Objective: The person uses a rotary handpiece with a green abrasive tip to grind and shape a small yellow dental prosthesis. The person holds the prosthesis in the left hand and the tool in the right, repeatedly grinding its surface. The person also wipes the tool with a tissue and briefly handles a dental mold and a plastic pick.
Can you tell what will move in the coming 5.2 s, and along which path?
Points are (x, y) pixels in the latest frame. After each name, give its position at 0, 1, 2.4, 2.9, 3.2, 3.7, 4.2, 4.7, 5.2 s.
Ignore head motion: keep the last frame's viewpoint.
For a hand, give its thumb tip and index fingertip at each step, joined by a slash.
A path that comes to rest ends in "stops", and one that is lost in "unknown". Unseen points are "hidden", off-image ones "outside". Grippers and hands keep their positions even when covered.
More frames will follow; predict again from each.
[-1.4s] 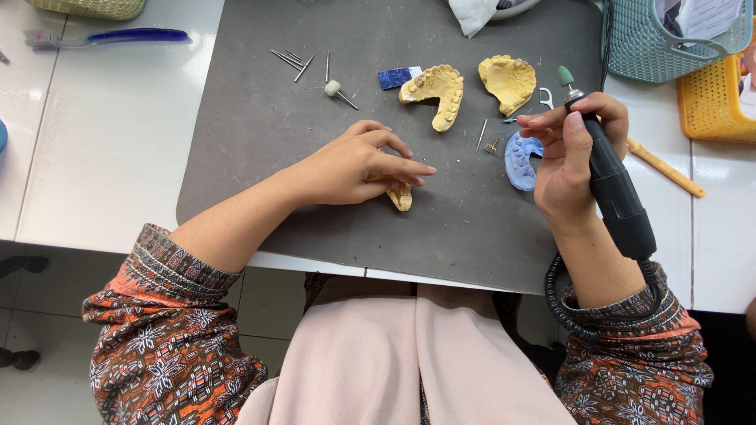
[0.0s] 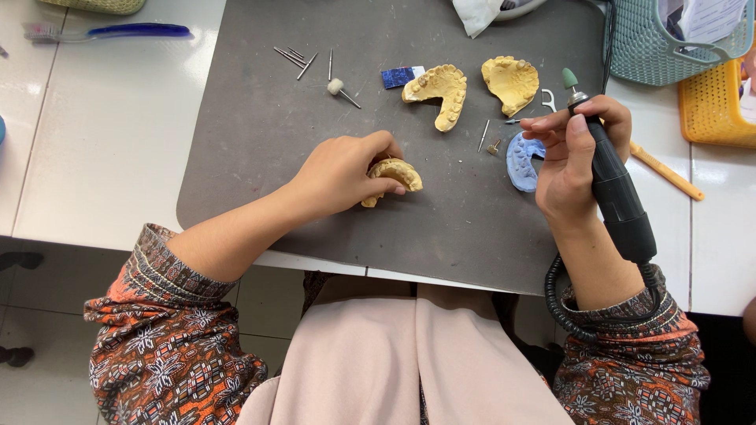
yellow plaster dental cast: (395, 176) (392, 150) (410, 191) (412, 193) (411, 194) (410, 194) (413, 192) (422, 215) (414, 241)
black rotary handpiece with green tip: (612, 179) (433, 181) stops
white plastic floss pick: (549, 100) (549, 100) (440, 191) (440, 189) (439, 190) (438, 192) (458, 192) (500, 229) (507, 238)
left hand: (402, 191)/(392, 164) (406, 160)/(411, 129) (427, 201)/(432, 179) (430, 202)/(433, 182) (427, 203)/(433, 183) (428, 202)/(433, 184) (430, 207)/(442, 180) (426, 231)/(443, 208) (424, 254)/(429, 241)
right hand: (575, 120)/(582, 112) (510, 141)/(507, 120) (469, 175)/(456, 176) (467, 173)/(453, 178) (466, 177)/(450, 180) (463, 182)/(448, 182) (485, 182)/(469, 185) (511, 211)/(510, 224) (516, 215)/(517, 230)

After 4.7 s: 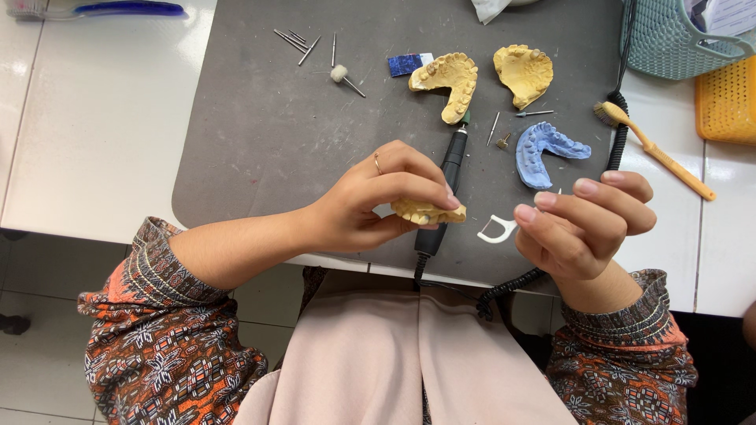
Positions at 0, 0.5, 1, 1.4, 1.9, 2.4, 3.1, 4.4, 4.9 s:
yellow plaster dental cast: (426, 213) (418, 241) (418, 247) (425, 225) (421, 211) (419, 209) (438, 237) (425, 212) (425, 214)
white plastic floss pick: (506, 227) (512, 236) (511, 238) (503, 253) (451, 211) (446, 210) (451, 257) (463, 219) (479, 204)
left hand: (430, 229)/(450, 207) (428, 254)/(436, 243) (427, 261)/(437, 251) (436, 246)/(465, 210) (441, 226)/(456, 201) (436, 225)/(454, 200) (436, 246)/(462, 230) (438, 223)/(460, 190) (435, 225)/(465, 200)
right hand: (518, 209)/(517, 223) (524, 213)/(524, 229) (520, 219)/(524, 231) (517, 240)/(513, 241) (482, 198)/(461, 202) (472, 201)/(454, 206) (465, 257)/(471, 269) (485, 216)/(492, 213) (499, 201)/(508, 198)

